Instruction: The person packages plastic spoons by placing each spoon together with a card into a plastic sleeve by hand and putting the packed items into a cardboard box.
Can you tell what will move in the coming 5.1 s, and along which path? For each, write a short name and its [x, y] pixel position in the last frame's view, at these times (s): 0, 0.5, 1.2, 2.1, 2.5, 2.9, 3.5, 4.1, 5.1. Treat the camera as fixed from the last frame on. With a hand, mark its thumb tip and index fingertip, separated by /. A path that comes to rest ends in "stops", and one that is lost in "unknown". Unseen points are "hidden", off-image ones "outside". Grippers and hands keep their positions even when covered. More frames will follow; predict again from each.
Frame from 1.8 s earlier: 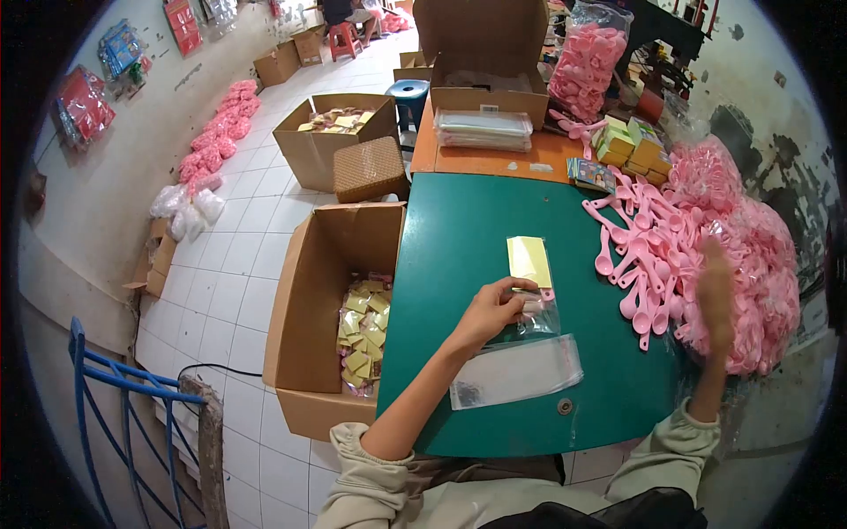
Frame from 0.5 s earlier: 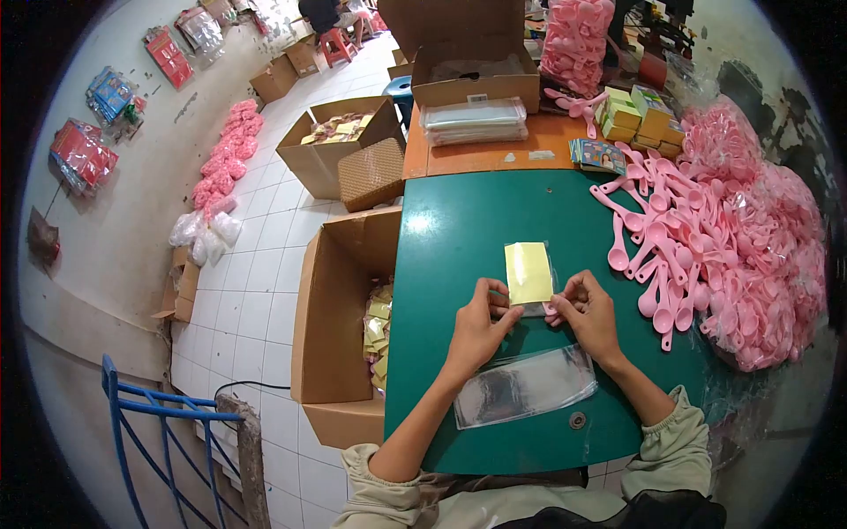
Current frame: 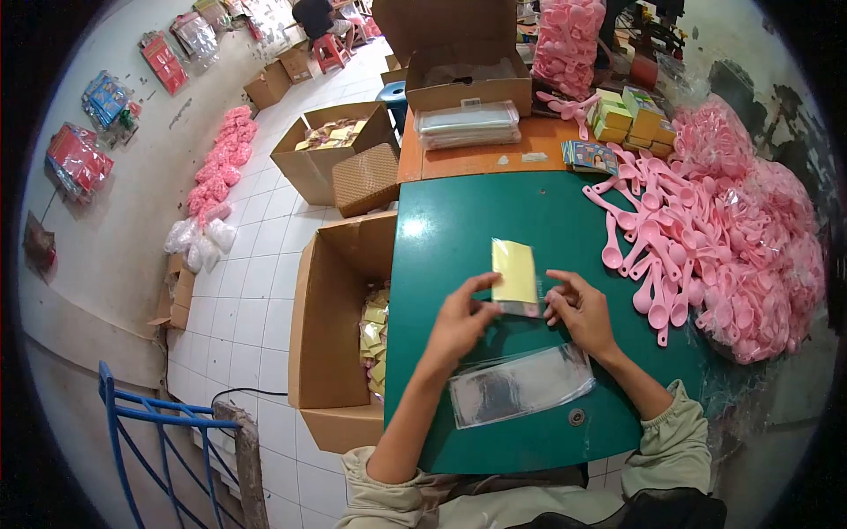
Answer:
pink plastic spoon: [611, 243] [605, 226] [608, 228] [596, 289] [579, 329] [578, 296] [574, 311] [566, 321] [485, 333]
clear plastic sleeve: hidden hidden [532, 375] [528, 361] [521, 340] [532, 331] [528, 346] [533, 348] [499, 292]
left hand: [498, 311]/[498, 280] [366, 287]/[352, 272] [545, 362]/[548, 343] [530, 326]/[529, 321] [525, 317]/[526, 309] [528, 318]/[525, 303] [537, 324]/[534, 309] [546, 327]/[545, 329] [475, 273]/[506, 280]
right hand: [550, 298]/[548, 276] [598, 247]/[604, 232] [608, 242]/[611, 220] [613, 263]/[612, 254] [592, 289]/[593, 275] [613, 275]/[620, 263] [606, 293]/[625, 282] [597, 292]/[611, 281] [609, 159]/[616, 161]

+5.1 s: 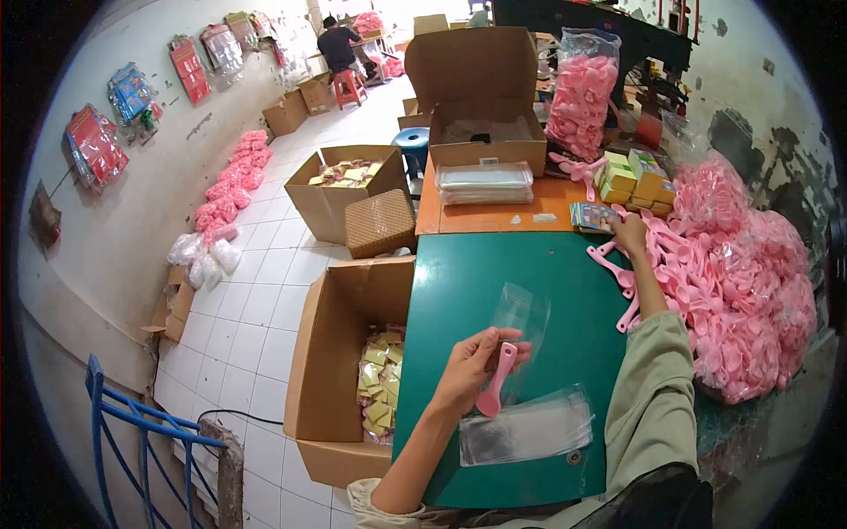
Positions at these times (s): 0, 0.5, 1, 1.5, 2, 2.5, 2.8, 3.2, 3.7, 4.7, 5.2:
pink plastic spoon: [498, 380] [499, 384] [530, 403] [544, 380] [558, 331] hidden hidden hidden hidden hidden hidden
clear plastic sleeve: [511, 344] [521, 357] [546, 392] [554, 370] [566, 329] [545, 327] [544, 326] [543, 330] stops
picture card with yellow back: [596, 214] [577, 318] [565, 383] [559, 361] [564, 321] [545, 303] [545, 303] [542, 312] [539, 326] stops
left hand: [491, 326]/[518, 333] [513, 338]/[531, 347] [546, 381]/[549, 365] [522, 375]/[522, 329] [514, 346]/[498, 304] [525, 365]/[522, 337] [523, 364]/[521, 338] [518, 354]/[513, 333] [528, 366]/[520, 335] [527, 362]/[530, 344] [528, 362]/[524, 356]
right hand: [613, 220]/[619, 221] [601, 306]/[602, 291] [563, 387]/[569, 371] [580, 361]/[584, 361] [587, 332]/[591, 330] [547, 374]/[549, 361] [544, 374]/[545, 360] [539, 376]/[542, 366] [535, 397]/[536, 387] [553, 357]/[557, 345] [562, 358]/[564, 353]

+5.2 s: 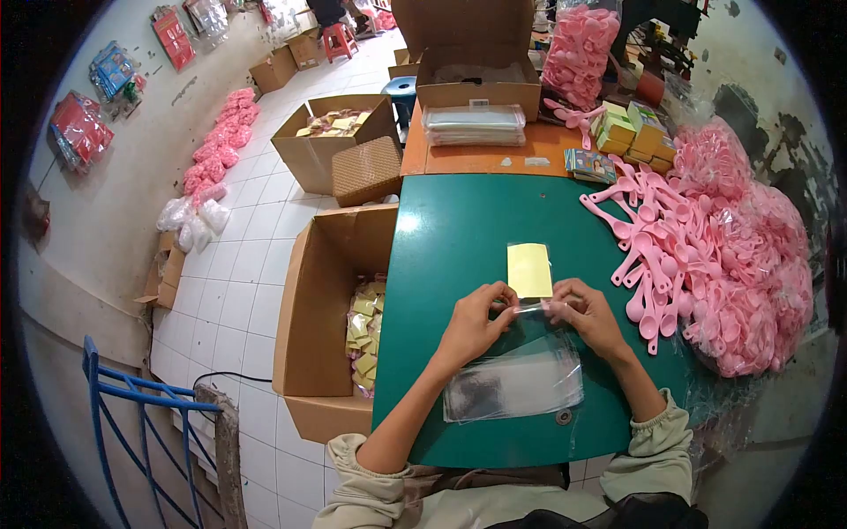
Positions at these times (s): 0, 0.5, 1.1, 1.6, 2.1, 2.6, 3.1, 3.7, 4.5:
pink plastic spoon: hidden hidden hidden hidden [486, 257] [467, 249] [495, 262] [510, 269] hidden
clear plastic sleeve: [529, 280] [531, 281] [525, 278] [507, 252] [497, 294] [490, 294] [506, 295] [513, 305] [316, 257]
picture card with yellow back: [529, 270] [531, 274] [525, 272] [507, 246] [497, 294] [486, 283] [506, 295] [513, 307] [310, 258]
left hand: [516, 310]/[512, 303] [518, 303]/[511, 296] [509, 301]/[510, 274] [482, 290]/[481, 249] [491, 273]/[507, 264] [474, 265]/[490, 252] [499, 281]/[512, 260] [516, 304]/[519, 282] [317, 265]/[319, 262]
right hand: [553, 307]/[555, 302] [548, 298]/[562, 296] [550, 298]/[555, 290] [532, 286]/[517, 283] [528, 310]/[531, 306] [533, 332]/[537, 324] [542, 302]/[543, 302] [539, 313]/[539, 314] [591, 235]/[596, 216]

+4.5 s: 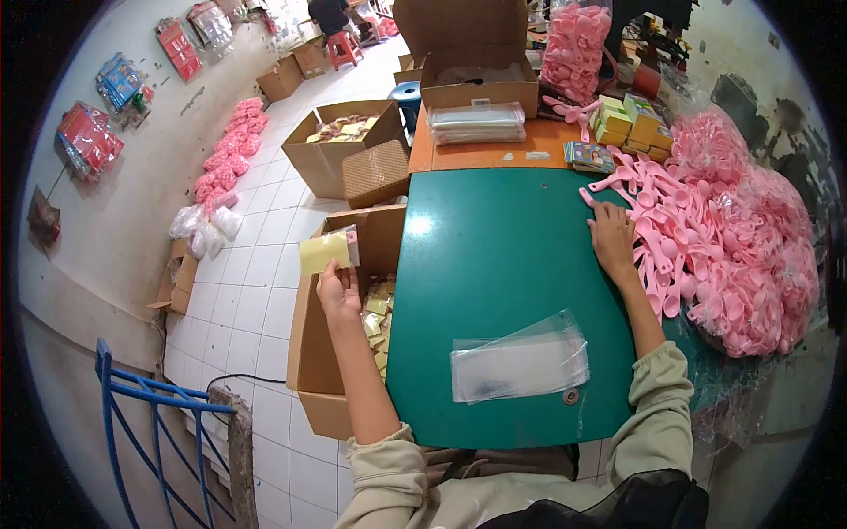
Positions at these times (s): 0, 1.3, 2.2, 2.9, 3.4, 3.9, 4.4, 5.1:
pink plastic spoon: [590, 201] [600, 197] [593, 214] [586, 217] [581, 225] [567, 230] stops
clear plastic sleeve: [519, 346] [519, 346] [528, 326] [529, 307] [526, 303] [523, 305] [524, 305] [520, 299]
left hand: [330, 258]/[332, 255] [437, 234]/[426, 221] [527, 307]/[522, 299] [526, 293]/[522, 291] [529, 288]/[529, 286] [526, 278]/[529, 283] [523, 275]/[528, 282] [512, 258]/[524, 260]
right hand: [591, 222]/[595, 203] [604, 217]/[599, 192] [601, 198]/[601, 189] [596, 203]/[596, 202] [585, 213]/[588, 210] [573, 217]/[574, 213] [567, 221]/[570, 217] [563, 225]/[565, 220]

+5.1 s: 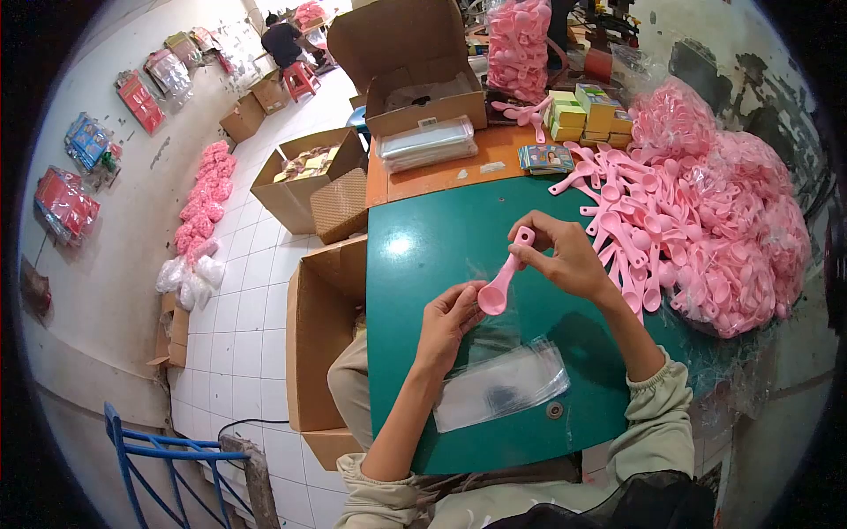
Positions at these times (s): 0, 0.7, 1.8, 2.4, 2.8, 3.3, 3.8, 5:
pink plastic spoon: [506, 272] [505, 274] [472, 345] [464, 327] [462, 306] [482, 307] [507, 284] [502, 270]
clear plastic sleeve: [490, 321] [493, 326] [477, 321] [466, 301] [479, 288] [495, 293] [512, 268] [505, 255]
picture card with yellow back: hidden hidden hidden [553, 154] [520, 251] [515, 281] [509, 259] [501, 245]
left hand: [469, 287]/[484, 285] [471, 287]/[485, 286] [465, 283]/[476, 282] [442, 272]/[465, 276] [479, 249]/[489, 257] [503, 273]/[501, 248] [491, 271]/[487, 264] [479, 259]/[477, 239]
right hand: [514, 248]/[516, 241] [512, 249]/[514, 242] [511, 307]/[492, 303] [565, 149]/[571, 142] [545, 242]/[539, 230] [521, 280]/[525, 278] [537, 259]/[546, 251] [531, 245]/[543, 243]

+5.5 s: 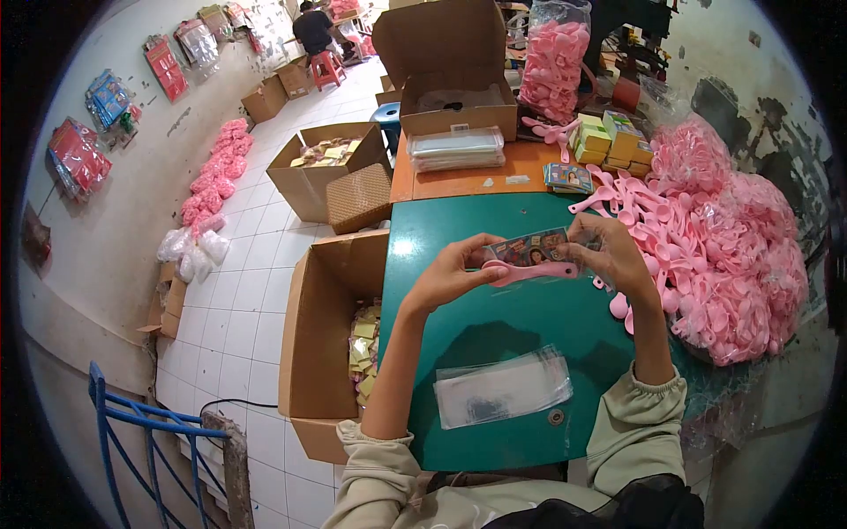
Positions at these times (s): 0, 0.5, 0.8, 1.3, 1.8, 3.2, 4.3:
pink plastic spoon: [529, 271] [536, 276] [532, 277] [530, 272] hidden [510, 317] [493, 309]
clear plastic sleeve: [533, 258] [536, 263] [534, 262] [531, 260] [504, 302] [499, 304] [492, 299]
picture card with yellow back: [529, 250] [526, 255] [524, 254] [527, 252] [499, 279] [497, 288] [488, 275]
left hand: [506, 271]/[507, 248] [508, 272]/[509, 248] [503, 271]/[506, 244] [494, 259]/[496, 248] [489, 309]/[472, 288] [490, 320]/[478, 293] [477, 307]/[489, 294]
right hand: [562, 249]/[572, 250] [561, 256]/[568, 255] [560, 260]/[562, 261] [557, 253]/[558, 251] [524, 333]/[518, 315] [501, 363]/[501, 354] [511, 315]/[510, 300]

